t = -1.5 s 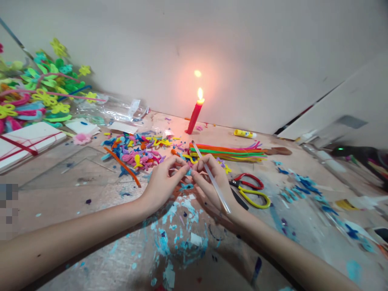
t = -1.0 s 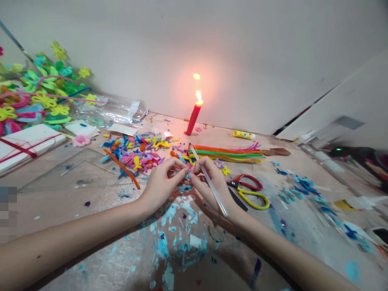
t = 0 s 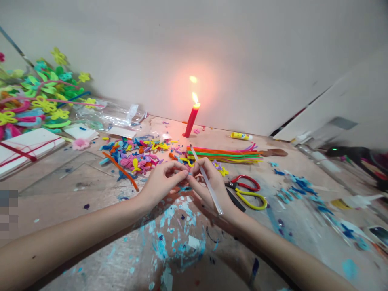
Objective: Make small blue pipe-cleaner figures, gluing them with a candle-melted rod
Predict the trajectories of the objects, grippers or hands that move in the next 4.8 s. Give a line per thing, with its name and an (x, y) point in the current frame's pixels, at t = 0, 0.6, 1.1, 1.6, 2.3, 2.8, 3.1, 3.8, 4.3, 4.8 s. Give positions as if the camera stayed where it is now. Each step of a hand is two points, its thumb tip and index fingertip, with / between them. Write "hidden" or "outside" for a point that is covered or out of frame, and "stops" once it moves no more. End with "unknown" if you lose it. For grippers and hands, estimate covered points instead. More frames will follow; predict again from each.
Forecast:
translucent glue stick: (206, 180) (206, 179) (242, 128) (220, 109) (217, 110) (216, 110) (217, 110) (242, 126) (244, 157) (227, 184)
small light-blue pipe-cleaner figure: (188, 172) (188, 173) (189, 179) (191, 185) (191, 187) (191, 187) (191, 186) (190, 186) (190, 184) (190, 182)
left hand: (189, 172)/(188, 174) (193, 170)/(188, 175) (195, 171)/(188, 175) (196, 177)/(189, 182) (194, 179)/(189, 182) (194, 180)/(190, 183) (194, 179)/(189, 183) (193, 178)/(188, 183) (195, 177)/(187, 180) (192, 177)/(188, 180)
right hand: (187, 176)/(194, 175) (185, 177)/(192, 174) (231, 117)/(229, 115) (212, 103)/(213, 102) (210, 104)/(211, 103) (210, 105)/(210, 103) (210, 104)/(211, 103) (242, 119)/(232, 115) (242, 149)/(235, 149) (228, 179)/(220, 179)

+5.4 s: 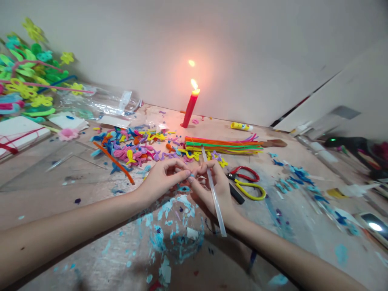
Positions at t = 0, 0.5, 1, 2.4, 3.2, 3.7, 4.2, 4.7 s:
translucent glue stick: (213, 190) (214, 191) (217, 189) (245, 182) (225, 187) (222, 182) (241, 162) (250, 152)
small light-blue pipe-cleaner figure: (192, 175) (192, 176) (190, 175) (186, 171) (192, 171) (189, 169) (195, 146) (200, 143)
left hand: (193, 171)/(187, 176) (195, 172)/(191, 172) (192, 177)/(194, 176) (186, 172)/(187, 170) (191, 172)/(196, 169) (196, 171)/(196, 172) (200, 149)/(198, 149) (198, 145)/(198, 140)
right hand: (190, 177)/(202, 176) (189, 177)/(202, 176) (191, 177)/(204, 175) (233, 164)/(220, 163) (197, 170)/(208, 169) (195, 171)/(207, 165) (198, 151)/(221, 141) (200, 149)/(215, 128)

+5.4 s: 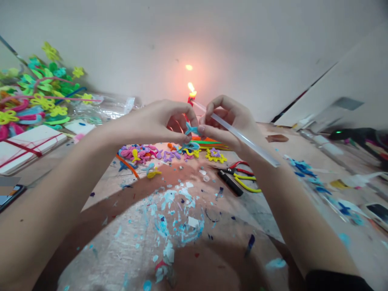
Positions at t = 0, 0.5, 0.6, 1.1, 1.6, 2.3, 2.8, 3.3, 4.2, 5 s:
translucent glue stick: (234, 133) (236, 131) (236, 131) (236, 128) (238, 125) (233, 125) (231, 125) (225, 129) (276, 118) (297, 113)
small light-blue pipe-cleaner figure: (192, 131) (194, 128) (197, 130) (199, 126) (198, 121) (198, 113) (195, 110) (194, 107) (197, 106) (201, 107)
left hand: (191, 140)/(195, 133) (196, 135)/(197, 129) (196, 129)/(198, 127) (199, 117)/(196, 120) (205, 120)/(202, 119) (200, 112)/(198, 110) (198, 107)/(196, 107) (197, 106)/(193, 104) (197, 102)/(196, 101) (203, 104)/(200, 102)
right hand: (195, 129)/(210, 120) (196, 127)/(213, 118) (196, 128)/(212, 119) (199, 122)/(216, 112) (202, 118)/(219, 108) (196, 122)/(216, 108) (195, 119)/(218, 107) (194, 116)/(217, 110) (249, 87)/(238, 90) (235, 99)/(231, 106)

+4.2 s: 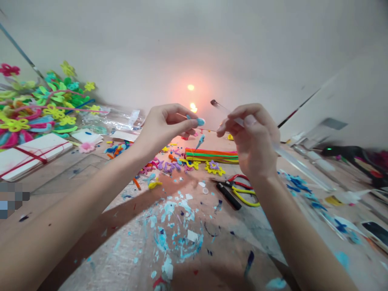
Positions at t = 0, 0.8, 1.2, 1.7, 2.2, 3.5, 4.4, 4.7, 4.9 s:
translucent glue stick: (267, 141) (282, 140) (280, 142) (280, 144) (280, 147) (280, 146) (280, 129) (280, 127) (280, 126)
small light-blue pipe-cleaner figure: (199, 124) (203, 127) (203, 127) (203, 127) (203, 128) (203, 129) (204, 134) stops
left hand: (199, 122)/(198, 121) (205, 124)/(202, 122) (205, 125)/(204, 123) (206, 126)/(205, 123) (205, 127)/(206, 123) (205, 127)/(205, 124) (204, 132)/(205, 131) stops
right hand: (244, 115)/(234, 116) (232, 124)/(229, 129) (231, 126)/(225, 131) (228, 129)/(223, 133) (230, 129)/(222, 133) (228, 131)/(221, 133) (225, 127)/(219, 134) stops

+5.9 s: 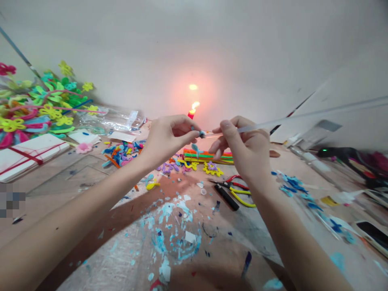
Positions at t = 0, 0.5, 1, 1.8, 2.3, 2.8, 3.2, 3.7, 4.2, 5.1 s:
translucent glue stick: (276, 122) (273, 125) (314, 118) (229, 155) (222, 154) (218, 152) (219, 151) (221, 149) (222, 150) (218, 151)
left hand: (201, 134)/(201, 133) (200, 132)/(199, 132) (198, 136)/(197, 134) (203, 130)/(201, 128) (203, 129)/(200, 128) (204, 131)/(201, 129) (204, 132)/(201, 130) (209, 145)/(205, 132) (205, 139)/(201, 131) (201, 143)/(202, 133)
right hand: (222, 118)/(215, 134) (220, 120)/(214, 136) (284, 96)/(266, 103) (200, 140)/(214, 136) (198, 141)/(214, 136) (197, 141)/(216, 137) (198, 140)/(216, 137) (203, 137)/(222, 136) (203, 137)/(218, 134) (198, 145)/(214, 137)

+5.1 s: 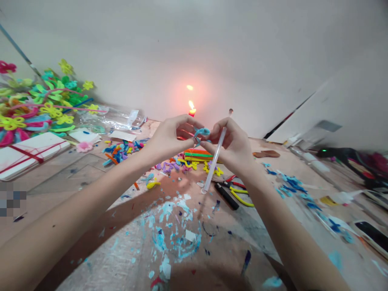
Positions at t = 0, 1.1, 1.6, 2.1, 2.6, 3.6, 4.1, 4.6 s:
translucent glue stick: (218, 150) (217, 149) (214, 148) (233, 149) (232, 151) (258, 130) (281, 119) (282, 119)
small light-blue pipe-cleaner figure: (202, 133) (200, 131) (201, 135) (200, 134) (203, 137) (201, 136) (203, 139) (205, 149)
left hand: (202, 142)/(203, 132) (197, 131)/(195, 130) (200, 137)/(199, 136) (201, 134)/(198, 134) (202, 137)/(200, 135) (200, 137)/(198, 133) (202, 139)/(203, 137) (202, 149)/(205, 147)
right hand: (199, 145)/(215, 137) (198, 144)/(213, 135) (194, 146)/(211, 137) (211, 132)/(225, 132) (207, 135)/(223, 133) (251, 138)/(246, 109) (277, 111)/(281, 107) (254, 131)/(256, 116)

